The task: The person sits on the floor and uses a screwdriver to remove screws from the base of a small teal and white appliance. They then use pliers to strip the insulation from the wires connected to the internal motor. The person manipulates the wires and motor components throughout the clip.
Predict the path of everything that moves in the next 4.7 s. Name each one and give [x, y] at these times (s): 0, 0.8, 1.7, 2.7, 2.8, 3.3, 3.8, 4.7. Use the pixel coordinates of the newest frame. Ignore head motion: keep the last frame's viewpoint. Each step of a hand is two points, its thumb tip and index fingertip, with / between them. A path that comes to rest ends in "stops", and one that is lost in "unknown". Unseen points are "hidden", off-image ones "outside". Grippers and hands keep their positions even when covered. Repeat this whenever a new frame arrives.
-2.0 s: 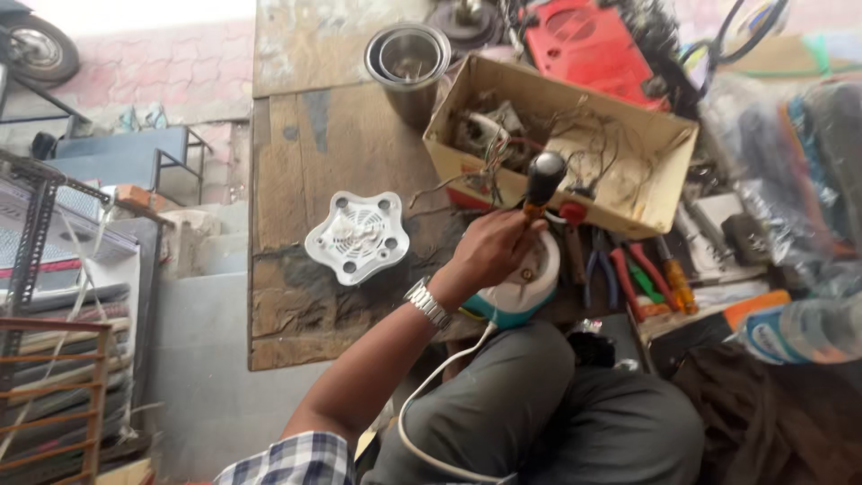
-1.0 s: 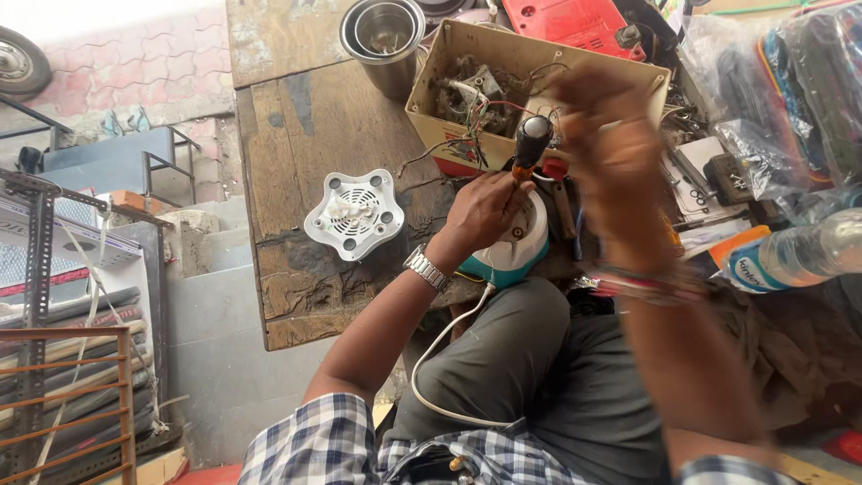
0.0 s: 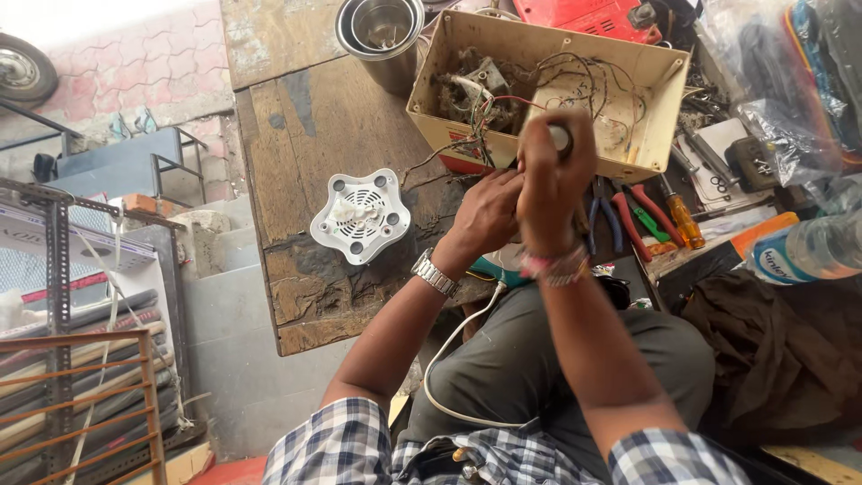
black-handled screwdriver: [545, 159] [531, 168] [541, 148] [524, 167] [526, 165] [532, 153] [528, 151] [520, 148]
right hand: [548, 128]/[531, 133] [529, 166]/[525, 129] [524, 118]/[523, 124] [517, 125]/[510, 128] [522, 127]/[520, 130] [501, 155]/[534, 124] [515, 157]/[530, 119] [517, 161]/[521, 115]

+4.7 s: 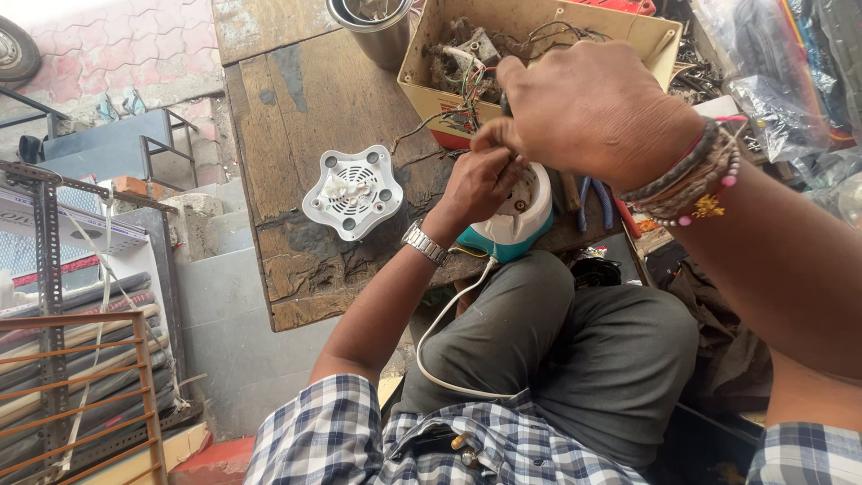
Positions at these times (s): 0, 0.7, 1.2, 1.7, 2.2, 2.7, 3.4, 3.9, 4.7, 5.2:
black-handled screwdriver: [513, 121] [525, 121] [533, 120] [532, 127] [522, 132] [520, 126] [512, 137] hidden hidden [519, 129]
right hand: [509, 131]/[513, 85] [499, 128]/[507, 104] [507, 77]/[512, 83] [508, 98]/[504, 100] [499, 98]/[494, 99] [497, 97]/[492, 93] [501, 95]/[500, 114] [504, 138]/[514, 94] [509, 136]/[520, 91] [512, 140]/[500, 100]

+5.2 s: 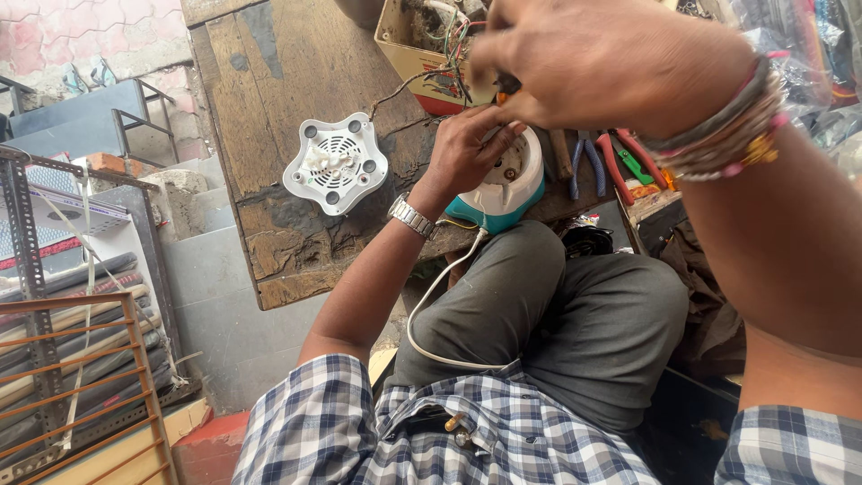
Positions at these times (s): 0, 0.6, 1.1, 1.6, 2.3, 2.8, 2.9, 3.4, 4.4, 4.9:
black-handled screwdriver: [504, 96] [510, 108] [511, 102] [514, 105] [511, 105] [521, 92] [524, 96] [506, 126] [482, 124] [495, 125]
left hand: [521, 131]/[511, 128] [520, 131]/[507, 129] [481, 105]/[502, 109] [485, 108]/[504, 102] [488, 113]/[503, 106] [486, 115]/[502, 106] [486, 114]/[501, 104] [485, 115]/[502, 103] [486, 131]/[497, 117] [495, 127]/[497, 117]
right hand: [496, 107]/[481, 63] [499, 89]/[506, 61] [499, 95]/[495, 62] [508, 82]/[498, 45] [502, 99]/[486, 66] [507, 93]/[522, 24] [508, 100]/[531, 32] [490, 135]/[508, 65] [458, 138]/[454, 77] [475, 103]/[470, 107]

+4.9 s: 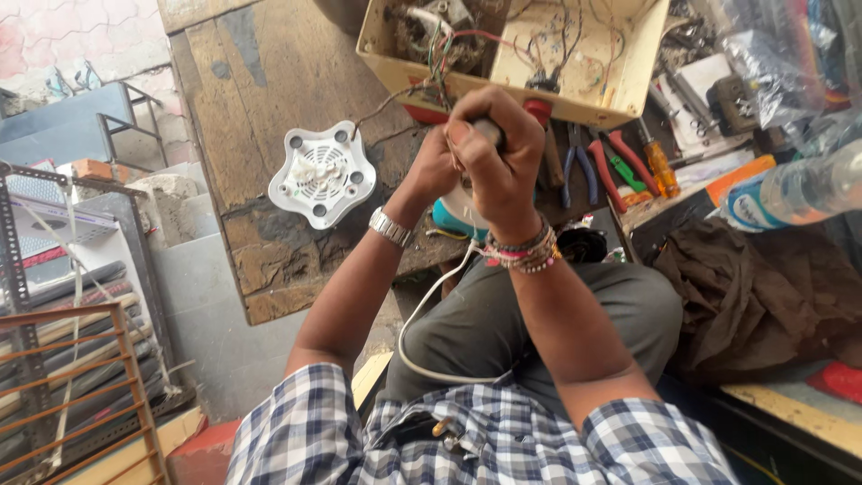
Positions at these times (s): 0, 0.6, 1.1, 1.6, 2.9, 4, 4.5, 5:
teal and white mixer base: [474, 199] [481, 200] [480, 196] [478, 198] [486, 190] [496, 192] [496, 190] [485, 187]
black-handled screwdriver: [475, 151] [478, 131] [480, 146] [490, 136] [435, 170] [560, 195] [560, 203] [530, 175]
left hand: [482, 145]/[484, 135] [484, 141]/[491, 126] [491, 153]/[494, 142] [490, 149]/[495, 144] [465, 138]/[474, 123] [526, 155]/[534, 138] [522, 151]/[529, 134] [512, 142]/[520, 124]
right hand: [455, 130]/[450, 133] [457, 126]/[454, 113] [486, 113]/[468, 117] [480, 116]/[472, 133] [412, 178]/[422, 167] [650, 204]/[614, 163] [622, 220]/[577, 192] [528, 169]/[537, 145]

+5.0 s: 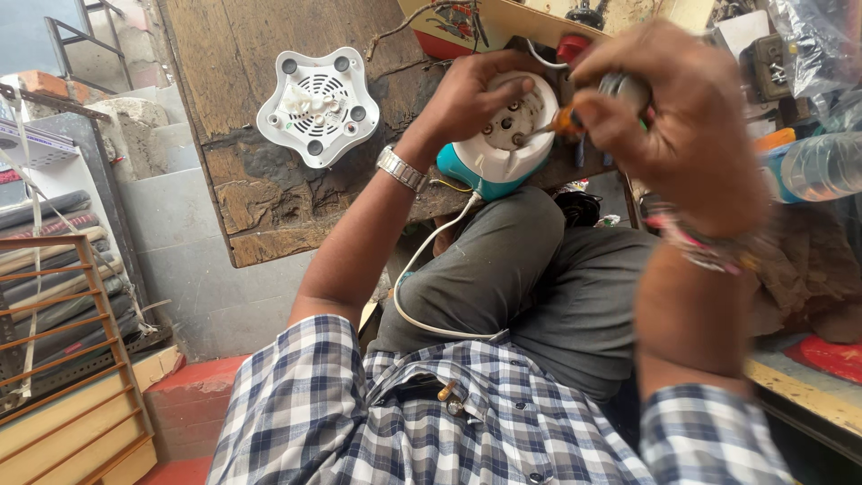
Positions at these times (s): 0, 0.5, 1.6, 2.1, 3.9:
black-handled screwdriver: [572, 120] [538, 85] [532, 68] [539, 70] [544, 47]
left hand: [535, 88]/[544, 69] [521, 133]/[537, 111] [541, 133]/[530, 114] [531, 110]/[535, 90] [533, 89]/[531, 77]
right hand: [575, 112]/[581, 85] [571, 111]/[510, 68] [521, 107]/[550, 18] [537, 73]/[545, 34] [526, 55]/outside

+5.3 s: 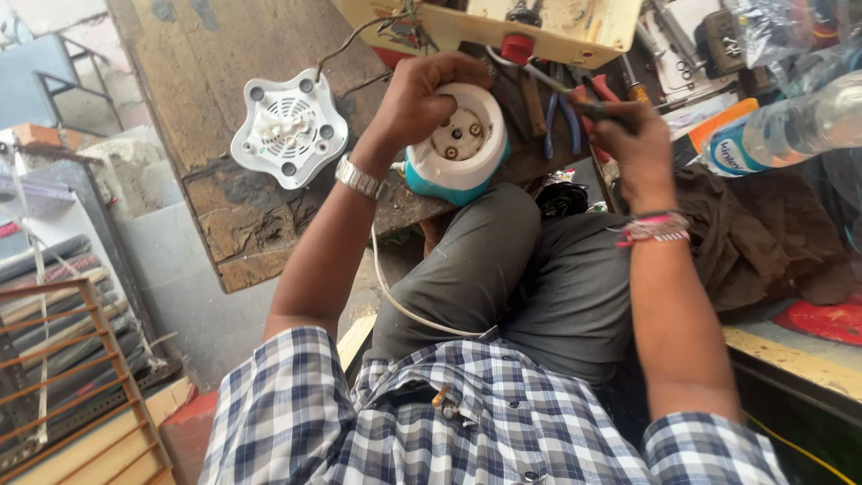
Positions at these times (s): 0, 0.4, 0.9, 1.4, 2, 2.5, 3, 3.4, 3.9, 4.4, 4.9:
teal and white mixer base: [457, 145] [453, 134] [448, 141] [447, 144] [446, 144] [446, 144] [448, 149] [438, 167] [445, 158] [447, 155] [455, 122]
black-handled screwdriver: [579, 97] [530, 100] [530, 100] [530, 100] [530, 100] [530, 100] [530, 100] [530, 100] [530, 100] [530, 100] hidden
amber-handled screwdriver: [636, 92] [641, 87] [592, 86] [478, 83] [441, 74] [431, 68] [432, 54] [433, 55] [435, 57] [422, 60] hidden
left hand: [451, 101]/[485, 70] [427, 72]/[461, 61] [430, 78]/[461, 71] [445, 99]/[470, 92] [442, 91]/[467, 99] [433, 84]/[457, 111] [458, 92]/[449, 97] [455, 112]/[455, 91] [461, 99]/[455, 105] [459, 110]/[464, 91] [464, 102]/[463, 92]
right hand: [606, 124]/[614, 107] [632, 120]/[642, 95] [783, 95]/[780, 80] outside/[491, 48] outside/[445, 44] outside/[430, 42] outside outside/[444, 22] outside/[429, 16] outside/[446, 16] [450, 1]/[436, 12]

